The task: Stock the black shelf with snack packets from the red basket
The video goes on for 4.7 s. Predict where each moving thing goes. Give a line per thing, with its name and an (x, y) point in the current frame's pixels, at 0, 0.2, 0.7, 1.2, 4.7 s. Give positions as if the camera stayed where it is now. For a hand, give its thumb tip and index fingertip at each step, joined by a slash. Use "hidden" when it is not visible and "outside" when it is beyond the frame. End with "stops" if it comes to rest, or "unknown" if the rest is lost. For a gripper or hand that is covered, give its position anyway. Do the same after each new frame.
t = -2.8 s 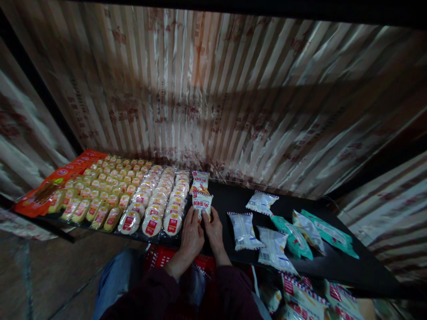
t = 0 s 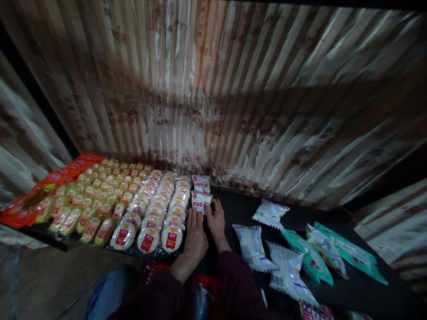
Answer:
white and orange snack packet with striped edges: (201, 203) (201, 203) (200, 202) (200, 205) (199, 218)
left hand: (200, 233)/(201, 212) (200, 232)/(200, 212) (199, 230)/(200, 210) (201, 235)/(202, 215) outside/(179, 307)
right hand: (208, 204)/(211, 199) (207, 203)/(210, 198) (206, 202)/(209, 197) (206, 213)/(211, 206) (189, 318)/(185, 302)

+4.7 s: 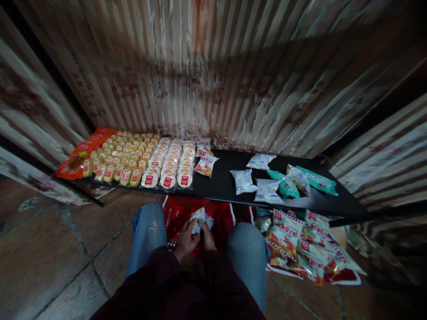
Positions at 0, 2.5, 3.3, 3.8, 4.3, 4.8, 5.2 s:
left hand: (196, 235)/(196, 220) (199, 216)/(200, 221) (197, 210)/(194, 213) (196, 211)/(194, 213) unknown
right hand: (203, 220)/(200, 217) (205, 223)/(202, 219) (200, 229)/(204, 217) (201, 229)/(205, 218) (201, 228)/(204, 217) (202, 226)/(203, 217) (206, 224)/(206, 216)

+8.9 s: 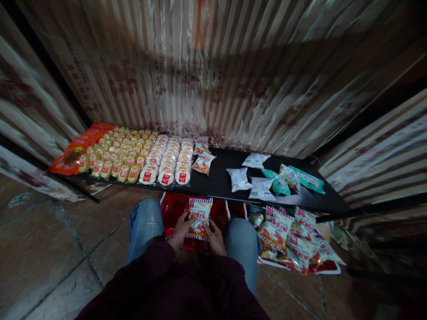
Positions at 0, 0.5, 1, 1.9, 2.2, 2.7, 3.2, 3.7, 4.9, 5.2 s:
white and orange snack packet with striped edges: (199, 218) (202, 213) (201, 213) (204, 205) (204, 201) (203, 190) (205, 180) (206, 174) stops
left hand: (198, 215)/(196, 214) (199, 209)/(197, 207) (201, 203)/(199, 204) (203, 204)/(201, 201) (203, 199)/(201, 197) (203, 189)/(200, 188) (201, 184)/(198, 179) (200, 183)/(198, 171) (202, 183)/(201, 169) (205, 180)/(200, 167)
right hand: (204, 222)/(202, 217) (208, 217)/(204, 213) (209, 213)/(207, 207) (212, 201)/(209, 197) (211, 198)/(210, 193) (210, 193)/(210, 188) (210, 186)/(210, 181) (210, 179)/(211, 175) (218, 164)/(214, 164) (215, 162)/(215, 162)

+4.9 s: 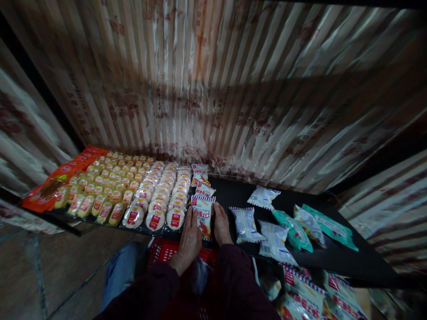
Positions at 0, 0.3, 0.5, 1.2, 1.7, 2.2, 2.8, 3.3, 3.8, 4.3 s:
white and orange snack packet with striped edges: (203, 216) (204, 216) (205, 216) (206, 215) (207, 215) (206, 208) (205, 202) stops
left hand: (197, 230)/(197, 210) (200, 226)/(196, 206) (201, 222)/(196, 202) (204, 216)/(196, 199) (204, 217)/(198, 199) (203, 211)/(198, 195) (201, 205)/(197, 190) (200, 207)/(200, 193) (201, 213)/(202, 200) (202, 216)/(204, 201)
right hand: (216, 204)/(212, 202) (214, 201)/(213, 199) (213, 201)/(211, 199) (211, 200)/(209, 201) (212, 201)/(210, 202) (211, 196)/(210, 196) (210, 191)/(209, 192) (208, 191)/(207, 193) (206, 190)/(206, 188) (207, 198)/(213, 193)

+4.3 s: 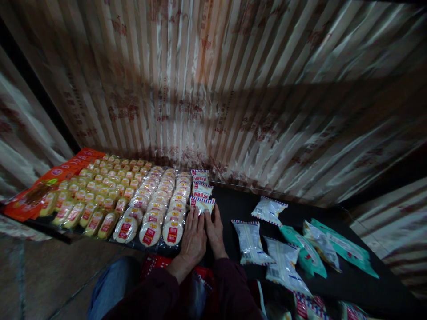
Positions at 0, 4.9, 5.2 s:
white and orange snack packet with striped edges: (199, 294) (177, 298) (179, 299)
left hand: (202, 230)/(204, 213) (180, 314)/(179, 304) outside/(182, 308)
right hand: (207, 210)/(214, 204) (183, 319)/(185, 297) outside/(189, 298)

